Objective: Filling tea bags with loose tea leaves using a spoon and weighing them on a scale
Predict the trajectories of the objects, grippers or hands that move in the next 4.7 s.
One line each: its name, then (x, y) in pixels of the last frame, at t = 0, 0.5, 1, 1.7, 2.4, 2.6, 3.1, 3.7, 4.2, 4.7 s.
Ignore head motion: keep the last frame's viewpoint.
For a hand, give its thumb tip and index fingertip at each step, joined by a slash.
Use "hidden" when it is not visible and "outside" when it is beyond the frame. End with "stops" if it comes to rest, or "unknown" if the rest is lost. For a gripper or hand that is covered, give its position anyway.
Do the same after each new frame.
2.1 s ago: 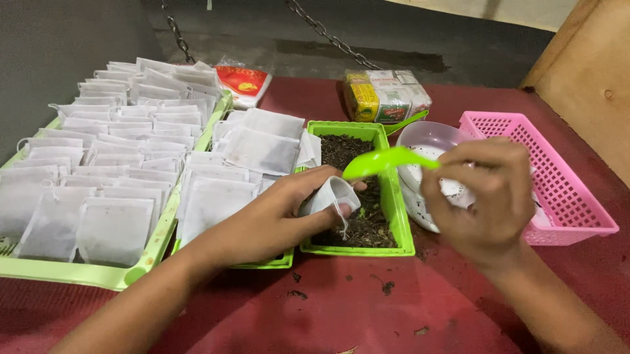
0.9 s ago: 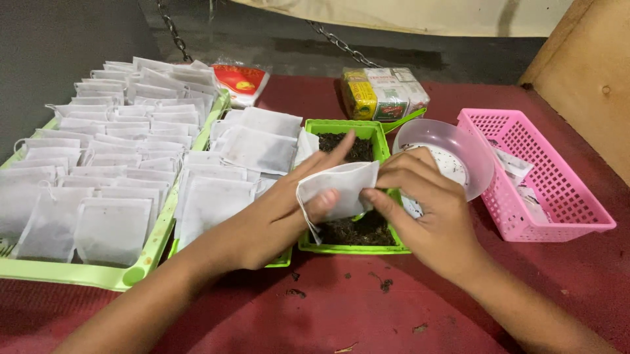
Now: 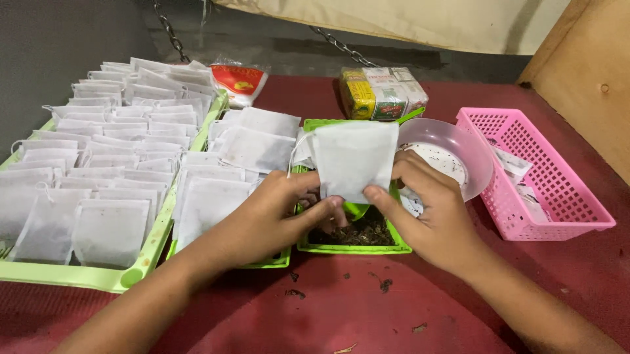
white drawstring tea bag: (354, 160) (350, 174) (351, 180) (366, 176) (437, 150) (431, 154) stops
left hand: (343, 201)/(345, 217) (345, 205)/(336, 210) (342, 205)/(327, 212) (377, 196)/(370, 185) (440, 140)/(446, 116) (435, 121)/(435, 97) (414, 117)/(412, 118) (407, 116)/(400, 119) (408, 120)/(402, 118) (413, 105)/(405, 108)
right hand: (370, 187)/(376, 191) (357, 206)/(359, 179) (352, 211)/(354, 190) (381, 196)/(374, 172) (467, 165)/(468, 155) (478, 141)/(485, 128) (469, 146)/(470, 133) (469, 146)/(468, 140) stops

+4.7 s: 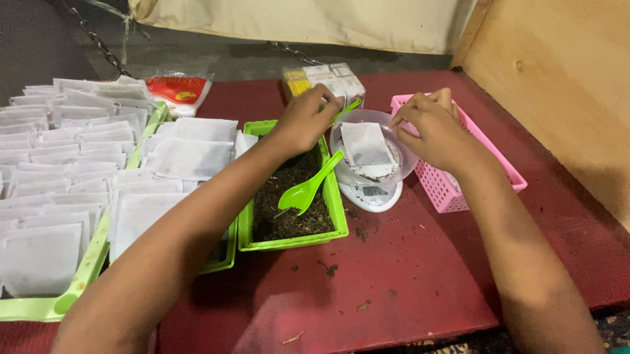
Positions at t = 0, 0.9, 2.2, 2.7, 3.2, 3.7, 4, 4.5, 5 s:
white drawstring tea bag: (366, 145) (366, 145) (365, 146) (339, 109) (177, 154) (171, 182) (170, 193) stops
left hand: (338, 101)/(334, 104) (375, 241)/(365, 238) (352, 123)/(348, 114) (322, 104)/(324, 99) (143, 150)/(136, 151) (169, 191)/(147, 155) (203, 213)/(214, 186) (323, 164)/(322, 138) (414, 133)/(422, 112)
right hand: (397, 133)/(397, 127) (397, 136)/(397, 131) (383, 141)/(386, 145) (367, 123)/(357, 104) (302, 191)/(284, 159) (339, 156)/(328, 127) (393, 111)/(403, 98) (444, 150)/(449, 158) (445, 140)/(454, 139)

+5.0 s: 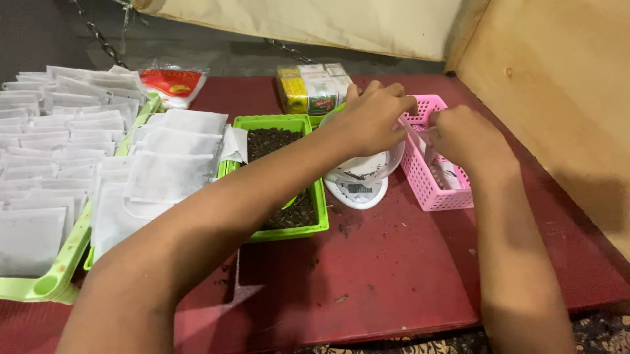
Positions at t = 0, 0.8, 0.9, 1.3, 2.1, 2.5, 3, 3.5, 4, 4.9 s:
green plastic spoon: (290, 203) (290, 203) (290, 203) (290, 203) (290, 203) (290, 203) (290, 203) (290, 203) (286, 145) (291, 175)
white drawstring tea bag: (420, 141) (304, 134) (285, 145) (262, 143) (232, 157) (247, 166) (256, 160) (244, 155) (229, 145) (238, 151)
left hand: (402, 131)/(411, 111) (309, 150)/(309, 121) (283, 136)/(284, 128) (268, 153)/(265, 146) (277, 184)/(288, 132) (276, 197)/(286, 138) (268, 187)/(275, 121) (271, 177)/(271, 129) (259, 168)/(263, 110) (265, 170)/(270, 107)
right hand: (433, 140)/(443, 140) (345, 117)/(341, 97) (332, 129)/(334, 110) (302, 153)/(298, 130) (294, 161)/(288, 171) (294, 164)/(290, 174) (296, 162)/(290, 157) (313, 162)/(312, 143) (312, 147)/(311, 145) (305, 157)/(308, 164)

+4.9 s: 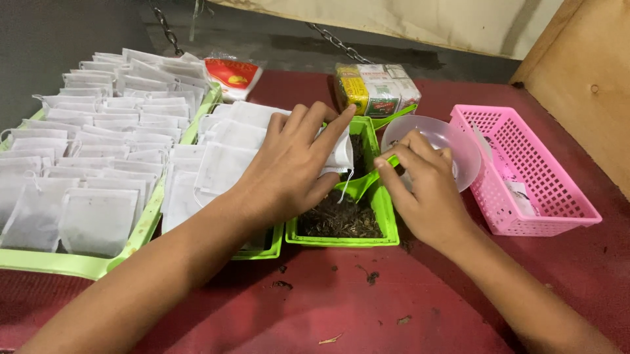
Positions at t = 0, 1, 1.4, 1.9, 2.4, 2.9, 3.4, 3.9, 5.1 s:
green plastic spoon: (366, 181) (405, 155) (408, 148) (406, 148) (406, 148) (404, 148) (403, 152) (358, 160) (364, 179)
white drawstring tea bag: (338, 154) (340, 173) (338, 167) (336, 167) (336, 167) (338, 169) (338, 171) (327, 161) (326, 148)
left hand: (335, 173)/(353, 108) (344, 196)/(360, 134) (337, 188)/(353, 129) (334, 186)/(351, 128) (334, 185)/(351, 128) (336, 191)/(353, 127) (340, 192)/(354, 130) (349, 178)/(355, 126) (321, 185)/(347, 104)
right hand: (379, 163)/(379, 170) (437, 127)/(430, 142) (449, 119)/(439, 133) (444, 120)/(436, 134) (444, 120)/(436, 133) (440, 121)/(434, 133) (442, 122)/(432, 139) (370, 170)/(360, 155) (380, 175)/(387, 171)

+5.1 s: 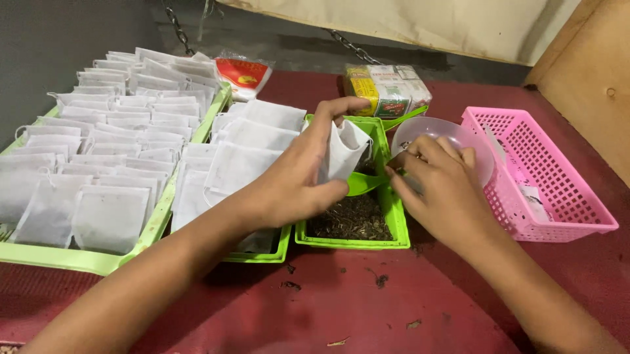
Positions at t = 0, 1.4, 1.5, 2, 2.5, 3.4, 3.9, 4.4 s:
white drawstring tea bag: (344, 150) (431, 143) (451, 128) (443, 147) (437, 152) stops
left hand: (336, 187)/(364, 105) (410, 146)/(394, 147) (427, 133)/(420, 126) (434, 140)/(441, 114) (408, 131)/(414, 118) (413, 136)/(412, 138) (412, 138)/(410, 143) (413, 138)/(415, 149)
right hand: (393, 178)/(401, 173) (430, 150)/(427, 133) (451, 131)/(446, 129) (464, 151)/(478, 131) (477, 144)/(474, 129) (469, 152)/(465, 130) (468, 154)/(464, 131) (467, 150)/(461, 121)

